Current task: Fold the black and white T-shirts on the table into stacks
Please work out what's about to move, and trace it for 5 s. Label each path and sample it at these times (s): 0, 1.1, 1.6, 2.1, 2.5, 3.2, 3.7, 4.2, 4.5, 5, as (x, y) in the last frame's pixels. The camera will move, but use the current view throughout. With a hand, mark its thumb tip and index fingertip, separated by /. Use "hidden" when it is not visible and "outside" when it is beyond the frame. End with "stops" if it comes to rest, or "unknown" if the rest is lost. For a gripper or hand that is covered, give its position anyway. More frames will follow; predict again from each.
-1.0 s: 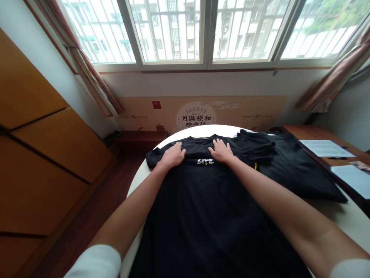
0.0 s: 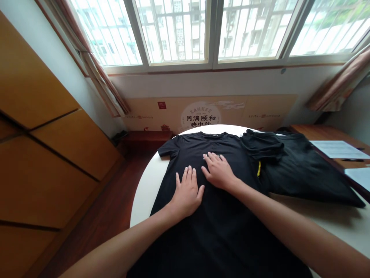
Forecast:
left hand: (201, 188)/(196, 172) (250, 169)/(245, 155) (259, 152)/(261, 152) (223, 149)/(226, 149) (232, 144)/(228, 146) (274, 137)/(279, 140) (196, 148)/(196, 142) (203, 150)/(198, 141) (218, 167)/(212, 155) (213, 167)/(208, 155)

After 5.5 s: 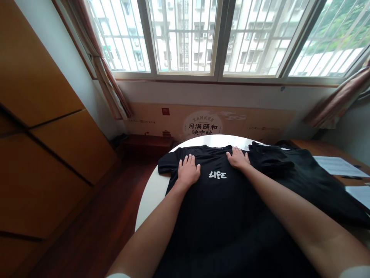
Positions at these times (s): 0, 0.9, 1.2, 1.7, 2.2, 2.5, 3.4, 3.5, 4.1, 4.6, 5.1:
black T-shirt with white and yellow print: (220, 212) (221, 212) (223, 214) (224, 218) (227, 223) (220, 222) (223, 220) (219, 217) (222, 216) (221, 216) (224, 218)
left hand: (199, 165)/(194, 156) (182, 160)/(176, 155) (173, 160)/(176, 153) (171, 158)/(170, 156) (197, 163)/(194, 153) (198, 163)/(190, 153) (217, 161)/(212, 152) (218, 161)/(212, 152) (218, 161)/(212, 152) (219, 162)/(212, 152) (212, 158)/(203, 149)

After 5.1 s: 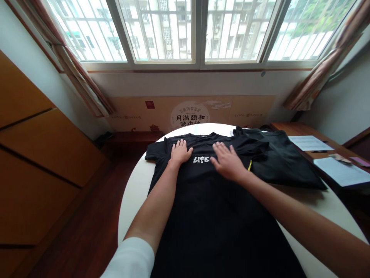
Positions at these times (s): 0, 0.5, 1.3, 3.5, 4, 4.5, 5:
black T-shirt with white and yellow print: (205, 199) (206, 199) (206, 198) (199, 202) (196, 200) (193, 202) (192, 198)
left hand: (193, 147)/(185, 140) (193, 147)/(184, 139) (192, 147)/(183, 140) (197, 140)/(197, 140) (195, 140)/(196, 139) (193, 147)/(190, 138) (219, 152)/(220, 145)
right hand: (213, 160)/(214, 147) outside/(184, 265) (255, 144)/(264, 144) unknown

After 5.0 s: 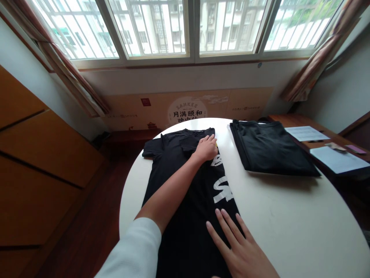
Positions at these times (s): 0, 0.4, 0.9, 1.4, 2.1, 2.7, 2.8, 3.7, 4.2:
black T-shirt with white and yellow print: (190, 192) (193, 188) (200, 183) (202, 181) (196, 185) (205, 182) (212, 182) stops
left hand: (216, 146)/(216, 139) (223, 142)/(219, 133) (229, 135)/(220, 127) (230, 133)/(222, 124) (160, 149)/(152, 146) (188, 126)/(189, 123) (207, 129)/(210, 127) (204, 170)/(203, 170) (210, 201)/(203, 186)
right hand: (209, 274)/(206, 225) (215, 259)/(209, 226) (223, 267)/(213, 234) (221, 249)/(205, 221) unknown

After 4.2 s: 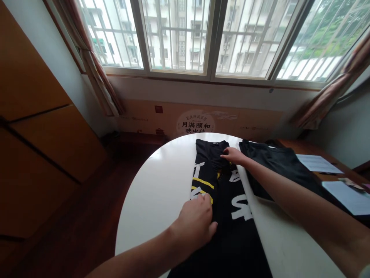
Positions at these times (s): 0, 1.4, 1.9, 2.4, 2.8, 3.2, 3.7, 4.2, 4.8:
black T-shirt with white and yellow print: (221, 201) (223, 200) (222, 198) (221, 198) (219, 196) (221, 195) (224, 203) (232, 216) (232, 216)
right hand: (221, 155)/(223, 153) (219, 150)/(221, 151) (220, 149)/(221, 148) (225, 148)/(226, 145) (226, 145)/(229, 141) (213, 158)/(216, 150) (213, 167)/(217, 157) (216, 177)/(221, 165) (251, 184)/(238, 196)

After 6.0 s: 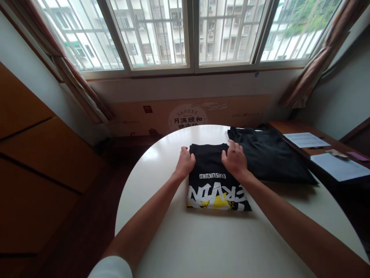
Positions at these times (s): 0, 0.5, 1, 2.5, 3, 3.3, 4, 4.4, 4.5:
black T-shirt with white and yellow print: (215, 176) (214, 182) (214, 212) (272, 154) (269, 155) stops
left hand: (192, 154)/(190, 147) (218, 164)/(218, 155) (189, 169)/(183, 171) (262, 161)/(252, 153) (226, 197)/(224, 201) (211, 196)/(207, 201) (214, 209)/(211, 207) (210, 198)/(213, 191) (212, 203)/(213, 180)
right hand: (222, 154)/(225, 143) (197, 224)/(191, 193) (216, 189)/(216, 173) (266, 139)/(275, 126) (239, 168)/(238, 175) (220, 196)/(224, 204) (221, 202)/(221, 206) (218, 197)/(211, 193) (216, 200)/(209, 181)

